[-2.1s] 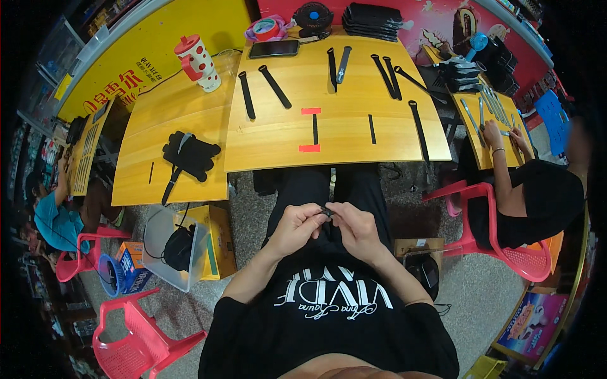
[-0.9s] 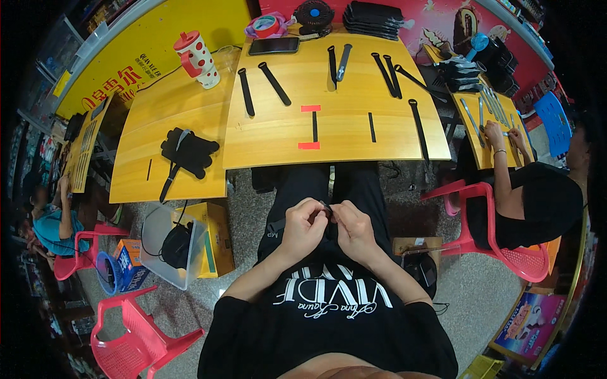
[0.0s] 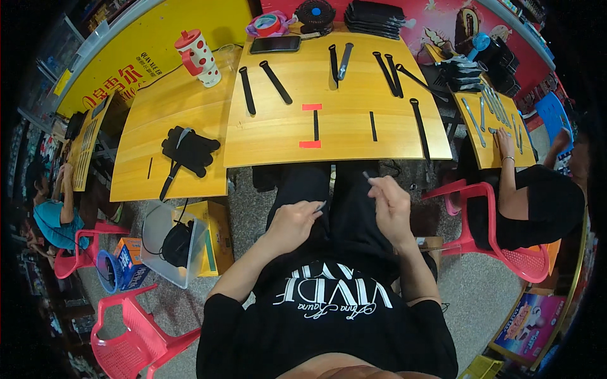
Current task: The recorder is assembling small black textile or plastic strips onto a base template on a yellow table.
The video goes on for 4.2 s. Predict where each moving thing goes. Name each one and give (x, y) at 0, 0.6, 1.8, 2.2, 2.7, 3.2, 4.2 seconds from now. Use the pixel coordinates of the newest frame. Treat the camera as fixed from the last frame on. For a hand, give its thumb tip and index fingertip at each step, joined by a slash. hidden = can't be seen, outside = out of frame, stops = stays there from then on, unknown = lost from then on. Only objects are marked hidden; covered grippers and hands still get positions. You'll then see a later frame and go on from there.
small thin screwdriver: (367, 176) (336, 212) (332, 220) (333, 224) (334, 215) (334, 206) (333, 207)
left hand: (317, 214)/(320, 204) (326, 216)/(339, 215) (328, 223)/(330, 227) (329, 226)/(328, 229) (328, 221)/(330, 222) (326, 208)/(334, 202) (320, 193)/(325, 186)
right hand: (377, 190)/(372, 181) (351, 218)/(346, 207) (351, 232)/(347, 221) (351, 235)/(351, 228) (345, 231)/(344, 220) (344, 219)/(344, 205) (338, 217)/(335, 211)

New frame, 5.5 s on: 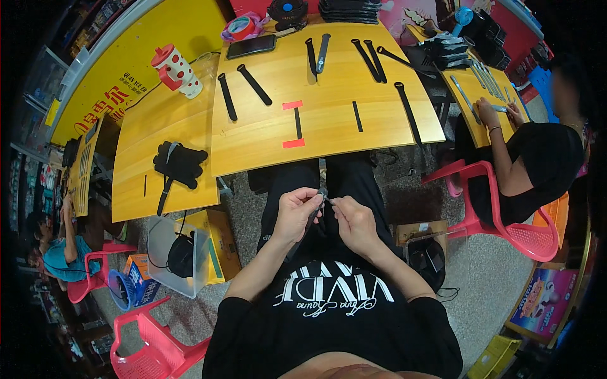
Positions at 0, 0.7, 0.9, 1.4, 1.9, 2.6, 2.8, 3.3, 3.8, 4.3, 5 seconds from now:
gray hook-and-loop strap with white logo: (309, 223) (311, 247) (309, 249) (295, 236) (301, 237) (319, 203) (318, 205) (317, 210) (282, 223) (284, 224) (369, 186)
left hand: (321, 196)/(324, 195) (329, 219)/(328, 223) (330, 223)/(327, 227) (312, 205)/(316, 211) (317, 202)/(323, 205) (322, 210)/(318, 207) (325, 211)/(322, 211) (323, 211)/(328, 210) (327, 214)/(333, 213) (324, 210)/(325, 210) (235, 205)/(239, 210)
right hand: (338, 209)/(334, 202) (341, 215)/(331, 209) (340, 219)/(333, 208) (387, 186)/(384, 174) (339, 213)/(330, 200) (340, 213)/(334, 196) (339, 218)/(330, 202) (339, 219)/(331, 205) (333, 207)/(338, 209) (338, 204)/(340, 200) (413, 184)/(413, 179)

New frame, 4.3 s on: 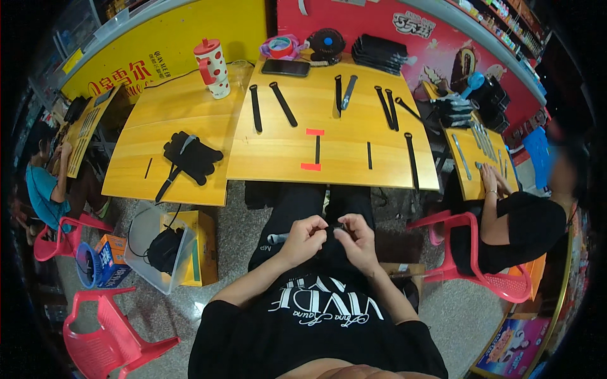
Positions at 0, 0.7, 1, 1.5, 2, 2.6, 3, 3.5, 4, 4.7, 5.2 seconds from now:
gray hook-and-loop strap with white logo: (286, 238) (369, 218) (453, 254) (366, 257) (356, 257) (337, 259) (342, 219) (323, 182) (339, 172) (338, 146) (338, 141)
gray hook-and-loop strap with white logo: hidden (283, 215) (140, 185) (191, 114) (238, 150) (247, 151) stops
left hand: (326, 232)/(327, 232) (249, 209)/(251, 214) (122, 187)/(129, 192) (182, 116)/(186, 117) (267, 175)/(263, 175) (331, 236)/(338, 218) (342, 208)/(350, 217) (322, 184)/(328, 192) (336, 176)/(335, 183) (307, 146)/(305, 138) (308, 145)/(303, 137)
right hand: (340, 228)/(343, 226) (408, 221)/(409, 217) (464, 245)/(465, 241) (399, 244)/(398, 241) (386, 245)/(384, 243) (368, 253)/(364, 251) (373, 205)/(371, 206) (376, 139)/(373, 133) (362, 173)/(359, 169) (374, 154)/(376, 150) (375, 149)/(374, 146)

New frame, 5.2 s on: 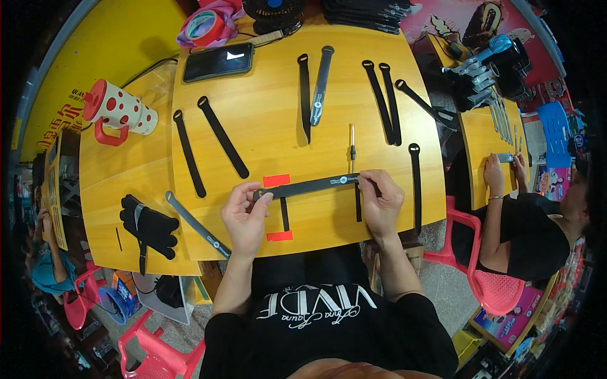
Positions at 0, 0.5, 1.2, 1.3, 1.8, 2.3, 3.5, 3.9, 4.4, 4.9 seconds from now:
left hand: (269, 196)/(260, 184) (265, 203)/(260, 192) (265, 196)/(262, 188) (265, 195)/(261, 188) (265, 192)/(261, 188) (266, 191)/(260, 187) (268, 190)/(262, 187) (280, 215)/(280, 200) (280, 208)/(279, 197) (363, 267)/(377, 252)
right hand: (363, 180)/(363, 178) (358, 183)/(356, 181) (368, 182)/(369, 183) (367, 182)/(369, 183) (366, 183)/(368, 183) (367, 181)/(368, 182) (371, 179)/(370, 181) (317, 216)/(320, 195) (380, 222)/(398, 202) (418, 243)/(423, 231)

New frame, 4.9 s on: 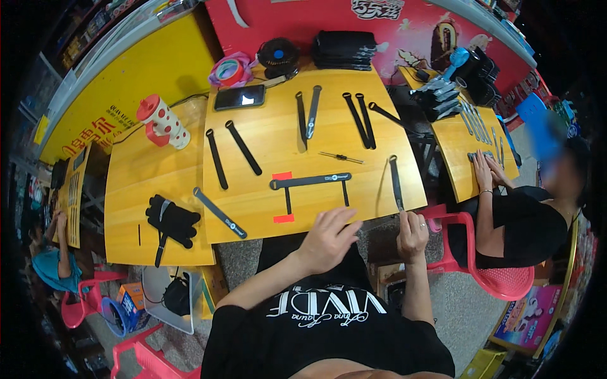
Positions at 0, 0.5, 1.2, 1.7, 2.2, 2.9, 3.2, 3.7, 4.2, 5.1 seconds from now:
black-backed gray hook-and-loop strap: (396, 186) (350, 239) (312, 210) (312, 189) stops
left hand: (352, 241)/(361, 222) (330, 251)/(333, 242) (283, 213)/(285, 214) (272, 196)/(275, 195) (271, 195)/(272, 195) (271, 196)/(273, 196) (271, 195)/(272, 196) (271, 195)/(273, 196) (273, 192)/(274, 194) (277, 191)/(273, 197)
right hand: (403, 226)/(404, 213) (393, 244)/(391, 237) (358, 206)/(357, 201) (354, 187)/(353, 183) (352, 185)/(355, 181) (353, 186)/(355, 182) (352, 184)/(354, 182) (352, 184)/(354, 182) (353, 183)/(355, 181) (355, 180)/(357, 180)

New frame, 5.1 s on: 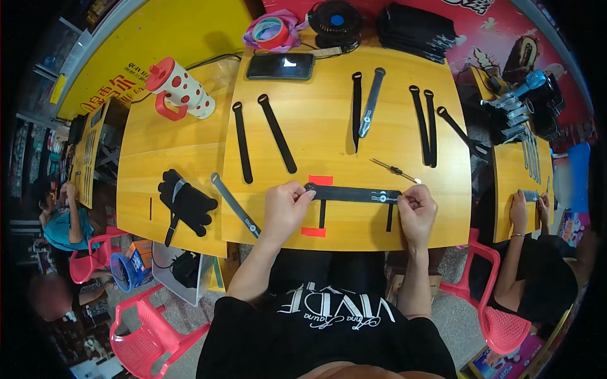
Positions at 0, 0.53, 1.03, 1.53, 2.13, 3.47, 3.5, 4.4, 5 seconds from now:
gray hook-and-loop strap with white logo: (235, 206) (235, 206) (235, 206) (235, 206) (245, 199) (354, 216) (354, 215) (351, 205) (351, 204)
left hand: (311, 193)/(305, 198) (311, 193)/(303, 200) (307, 192)/(299, 196) (320, 217)/(310, 193) (222, 172)/(212, 166) (304, 215)/(304, 214) (306, 213)/(306, 212) (303, 204)/(303, 197) (303, 204)/(304, 198)
right hand: (403, 197)/(406, 198) (403, 197)/(407, 199) (404, 196)/(407, 198) (374, 217)/(383, 193) (398, 213)/(407, 197) (403, 222)/(401, 217) (405, 219)/(403, 213) (400, 207)/(404, 211) (399, 206)/(404, 208)

